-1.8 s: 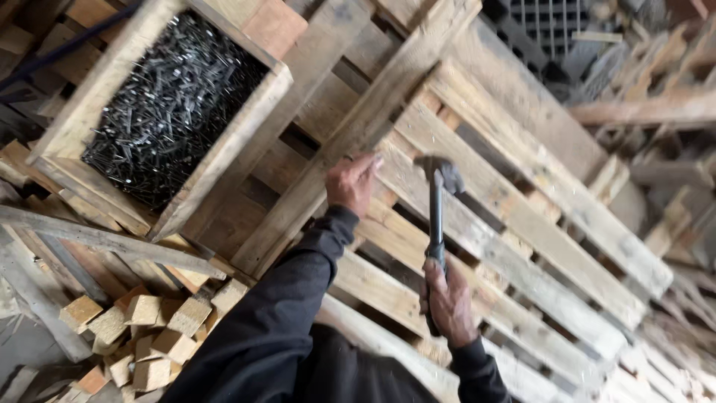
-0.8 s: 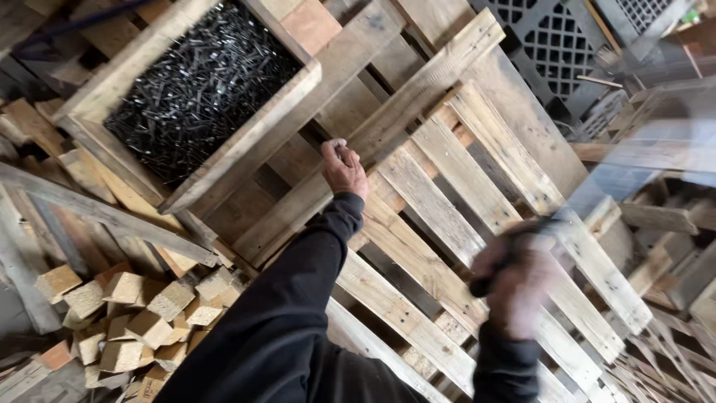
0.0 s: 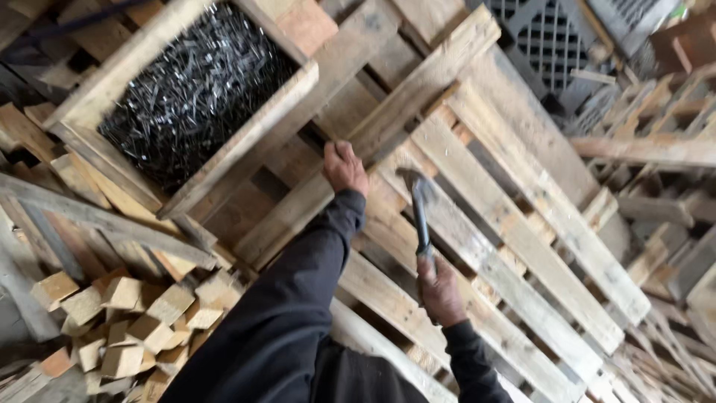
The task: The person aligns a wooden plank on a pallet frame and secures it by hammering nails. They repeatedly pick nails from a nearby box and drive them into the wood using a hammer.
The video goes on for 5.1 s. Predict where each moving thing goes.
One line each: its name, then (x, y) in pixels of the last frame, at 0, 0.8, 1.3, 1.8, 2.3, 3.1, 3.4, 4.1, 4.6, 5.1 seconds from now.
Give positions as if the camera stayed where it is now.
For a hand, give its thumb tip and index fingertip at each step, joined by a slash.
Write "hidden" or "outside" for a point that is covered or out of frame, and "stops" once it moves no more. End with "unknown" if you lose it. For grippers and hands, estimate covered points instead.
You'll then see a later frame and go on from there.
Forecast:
claw hammer: (423, 233) (424, 280) (417, 278) (406, 285) (403, 287) (395, 284) (404, 280) (414, 273) (392, 296) (382, 304)
small bunch of nails: (338, 148) (325, 210) (340, 300) (336, 289) (325, 270) (338, 193) (341, 195) (344, 194) (306, 210) (313, 217)
left hand: (339, 130)/(345, 140) (325, 198)/(330, 192) (329, 280)/(347, 276) (344, 281)/(346, 282) (337, 271)/(335, 270) (359, 185)/(361, 184) (363, 190)/(363, 185) (368, 192)/(366, 187) (336, 208)/(329, 204) (337, 209)/(330, 209)
right hand: (428, 259)/(424, 271) (412, 315)/(404, 315) (410, 314)/(402, 310) (400, 308)/(394, 317) (394, 313)/(386, 321) (384, 315)/(383, 317) (394, 320)/(390, 319) (394, 300)/(393, 296) (379, 329)/(375, 331) (372, 336)/(368, 340)

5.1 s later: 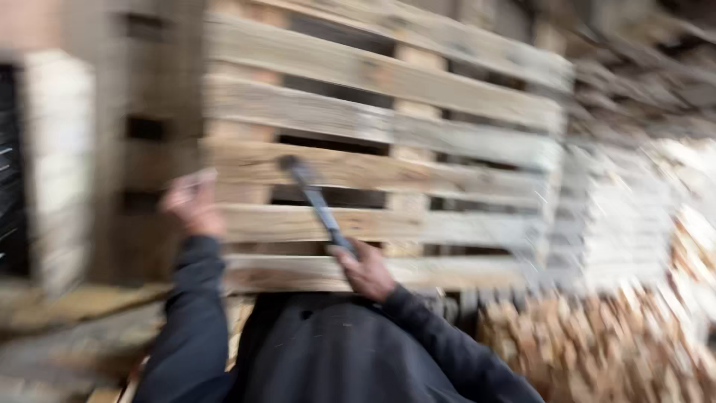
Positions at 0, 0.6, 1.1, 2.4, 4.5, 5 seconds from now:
claw hammer: (324, 215) (417, 111) (313, 138) (343, 175) (290, 172) (370, 170)
small bunch of nails: (190, 186) (181, 164) (161, 167) (189, 163) (166, 179) (209, 140)
left hand: (206, 163)/(203, 167) (197, 140)/(198, 142) (163, 151)/(160, 152) (198, 144)/(193, 139) (166, 164)/(145, 160) (220, 126)/(214, 120)
right hand: (332, 246)/(336, 252) (334, 173)/(322, 158) (311, 155)/(298, 150) (351, 211)/(346, 195) (310, 194)/(320, 200) (388, 200)/(388, 205)

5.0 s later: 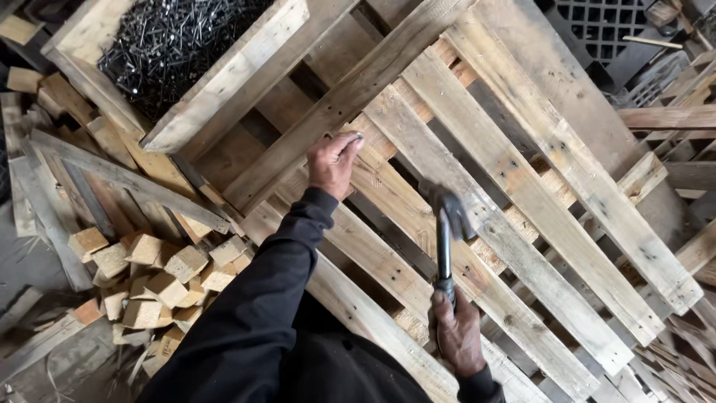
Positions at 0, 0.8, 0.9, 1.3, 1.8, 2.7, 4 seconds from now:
claw hammer: (444, 257) (524, 238) (417, 206) (501, 230) (419, 214) (382, 196) (238, 49)
left hand: (362, 136)/(361, 129) (323, 126)/(322, 139) (324, 118)/(322, 131) (325, 121)/(324, 136) (324, 120)/(320, 132) (218, 63)/(198, 47) (132, 44)/(142, 48)
right hand: (441, 296)/(434, 298) (482, 225)/(456, 219) (425, 236)/(416, 244) (428, 216)/(418, 209) (413, 208)/(410, 217) (374, 229)/(380, 235) (229, 62)/(225, 45)

